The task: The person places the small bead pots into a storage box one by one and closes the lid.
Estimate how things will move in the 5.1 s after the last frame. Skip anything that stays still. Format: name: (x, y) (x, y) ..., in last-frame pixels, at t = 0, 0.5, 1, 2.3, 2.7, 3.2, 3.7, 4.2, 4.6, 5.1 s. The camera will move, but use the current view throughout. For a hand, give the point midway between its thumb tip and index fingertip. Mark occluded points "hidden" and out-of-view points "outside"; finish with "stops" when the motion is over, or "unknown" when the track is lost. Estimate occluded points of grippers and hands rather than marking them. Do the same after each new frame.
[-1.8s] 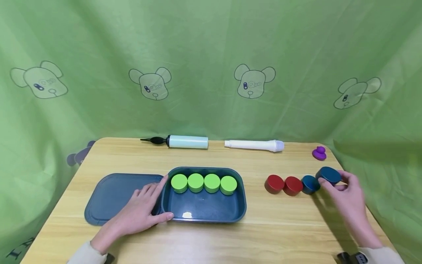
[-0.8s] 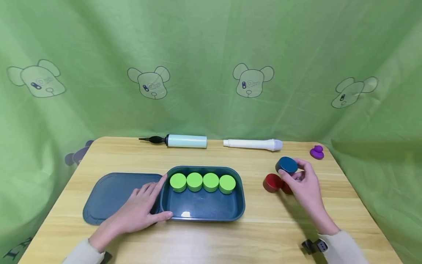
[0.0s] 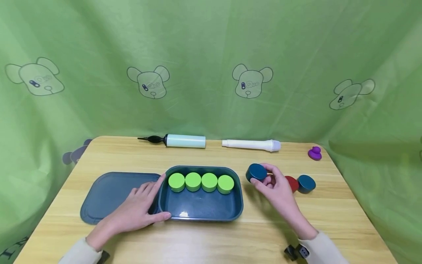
blue bead pot: (256, 173) (241, 178) (224, 181) (177, 200) (178, 199) (173, 198) stops
right hand: (265, 172) (249, 178) (231, 181) (188, 198) (189, 198) (191, 197) (191, 197) (197, 197) (209, 193) (224, 191)

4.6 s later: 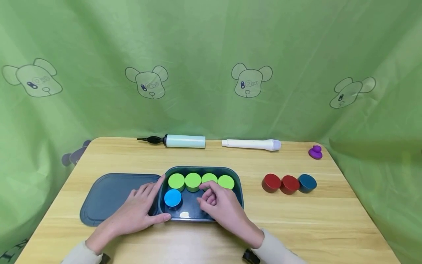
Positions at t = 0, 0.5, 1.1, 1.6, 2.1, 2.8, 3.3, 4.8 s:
blue bead pot: (307, 183) (307, 183) (307, 183) (307, 183) (307, 183) (307, 183) (307, 183) (313, 175)
right hand: (209, 194) (224, 191) (251, 188) (274, 184) (300, 178) (320, 177) (317, 179) (322, 173)

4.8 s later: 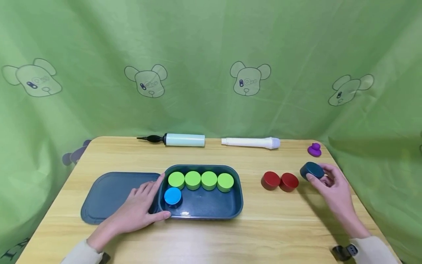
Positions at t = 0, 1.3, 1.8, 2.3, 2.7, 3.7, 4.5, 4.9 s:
blue bead pot: (312, 172) (259, 182) (227, 186) (204, 193) (196, 199) (191, 197) stops
right hand: (321, 171) (267, 180) (235, 186) (214, 192) (206, 197) (206, 195) (209, 191) (215, 190)

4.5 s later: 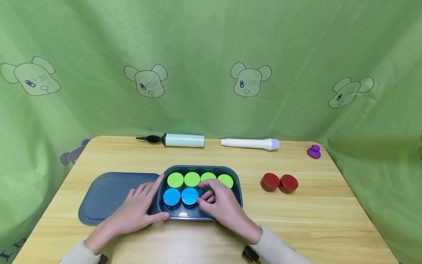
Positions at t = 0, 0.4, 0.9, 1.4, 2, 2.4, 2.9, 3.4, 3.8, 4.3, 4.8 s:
right hand: (208, 192) (214, 191) (233, 186) (261, 181) (281, 176) (292, 178) (298, 178) (298, 180) (297, 181) (301, 181) (301, 177)

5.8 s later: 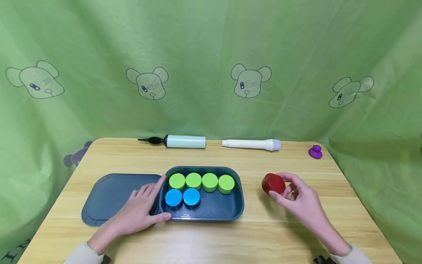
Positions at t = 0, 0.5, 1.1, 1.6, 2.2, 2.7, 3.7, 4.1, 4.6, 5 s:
red bead pot: (275, 185) (257, 184) (233, 188) (219, 193) (213, 197) (209, 198) stops
right hand: (282, 184) (265, 183) (242, 188) (228, 192) (223, 197) (223, 200) (227, 197) (237, 195) (261, 187) (274, 183)

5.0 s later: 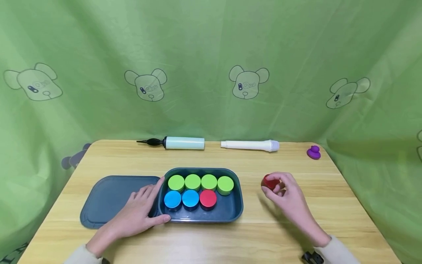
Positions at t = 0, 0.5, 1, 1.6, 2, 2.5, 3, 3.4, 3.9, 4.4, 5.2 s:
red bead pot: (270, 183) (271, 183) (270, 183) (273, 183) (271, 181) (256, 185) (236, 191) (230, 196) (227, 199) stops
right hand: (273, 183) (279, 183) (278, 184) (282, 180) (281, 180) (266, 186) (247, 192) (239, 197) (237, 201) (236, 203) (240, 196)

